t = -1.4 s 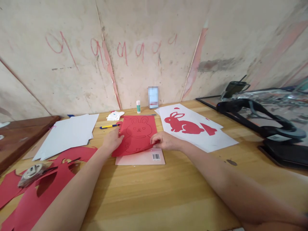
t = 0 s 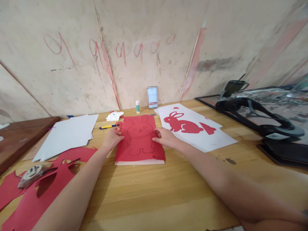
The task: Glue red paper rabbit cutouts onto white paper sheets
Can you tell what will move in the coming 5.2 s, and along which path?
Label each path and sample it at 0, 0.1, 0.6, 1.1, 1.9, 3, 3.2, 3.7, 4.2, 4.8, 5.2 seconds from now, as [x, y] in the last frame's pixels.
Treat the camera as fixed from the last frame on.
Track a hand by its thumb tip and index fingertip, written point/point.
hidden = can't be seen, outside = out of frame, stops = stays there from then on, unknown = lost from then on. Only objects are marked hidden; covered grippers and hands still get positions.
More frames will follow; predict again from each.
red sheet with rabbit outline drawing: [140, 137] [140, 137] [141, 137] [141, 141] [141, 142] stops
thin pink book with barcode: [140, 162] [141, 162] [143, 164] [146, 168] [145, 169] stops
left hand: [123, 136]/[119, 129] [123, 136]/[118, 129] [127, 134]/[123, 132] [125, 142]/[125, 140] [123, 142]/[116, 145] [140, 145]/[138, 135] [141, 145]/[137, 135] stops
right hand: [153, 139]/[153, 132] [153, 139]/[153, 132] [154, 141]/[154, 133] [154, 141]/[153, 133] [153, 141]/[153, 135] [154, 141]/[153, 136] [155, 139]/[153, 136] [143, 137]/[141, 132] [128, 126]/[125, 125] [125, 125]/[127, 126] [125, 123]/[126, 125]

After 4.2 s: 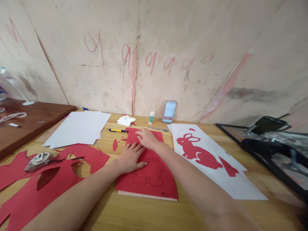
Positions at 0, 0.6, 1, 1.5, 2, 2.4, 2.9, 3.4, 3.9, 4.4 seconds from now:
yellow and blue pen: [117, 130] [117, 130] [117, 130] [117, 130] [117, 130] [118, 131] [152, 113] [155, 124] [155, 127] [154, 127]
small red paper scrap: hidden hidden hidden [128, 130] [117, 135] [102, 147] stops
left hand: [148, 164]/[146, 149] [149, 165]/[146, 149] [149, 165]/[146, 149] [149, 166]/[147, 149] [148, 165]/[147, 149] [148, 165]/[146, 149] [148, 165]/[146, 149] [148, 164]/[146, 149] [147, 162]/[145, 148] [144, 155]/[141, 145]
right hand: [138, 136]/[135, 134] [135, 133]/[136, 134] [135, 131]/[135, 132] [128, 134]/[128, 131] [121, 135]/[120, 133] [124, 133]/[124, 132] [145, 119]/[148, 121] [148, 127]/[148, 126] [147, 129]/[146, 128] [147, 127]/[147, 131]

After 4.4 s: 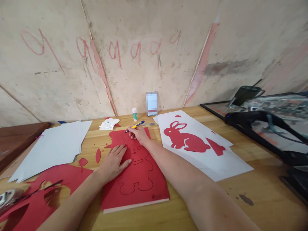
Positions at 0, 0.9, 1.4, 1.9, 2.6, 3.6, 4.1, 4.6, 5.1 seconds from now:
white sheet with red rabbit cutout: [185, 139] [185, 139] [185, 139] [185, 139] hidden [183, 142] [182, 136] [183, 136] [185, 130]
yellow and blue pen: [135, 126] [123, 145] stops
left hand: [130, 159]/[127, 148] [114, 146]/[122, 147] [120, 150]/[119, 157] [120, 152]/[117, 158] stops
right hand: [127, 128]/[129, 132] [124, 142]/[120, 140] [122, 140]/[115, 133] [157, 134]/[163, 130] unknown

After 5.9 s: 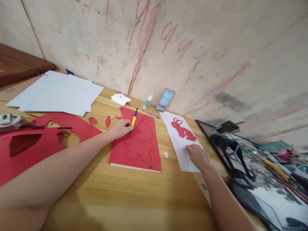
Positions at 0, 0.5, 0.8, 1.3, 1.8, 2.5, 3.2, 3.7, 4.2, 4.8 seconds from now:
white sheet with red rabbit cutout: [186, 151] [186, 151] [186, 151] [186, 151] [194, 148] [191, 141] [189, 138] [186, 136] stops
right hand: [188, 149]/[186, 149] [199, 141]/[199, 139] [198, 144]/[199, 144] [195, 154]/[196, 155] [202, 172]/[198, 165] [197, 161]/[191, 157] [192, 156]/[191, 154] [195, 155]/[189, 149] [192, 151]/[188, 147] [191, 152]/[187, 148]

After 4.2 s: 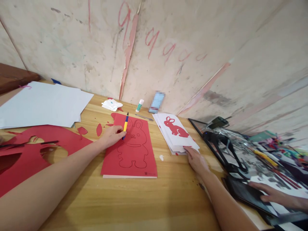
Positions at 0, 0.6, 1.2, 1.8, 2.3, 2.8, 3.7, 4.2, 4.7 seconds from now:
right hand: [187, 151]/[182, 148] [187, 152]/[182, 148] [184, 146]/[180, 144] [183, 145]/[182, 148] [191, 133]/[190, 132] unknown

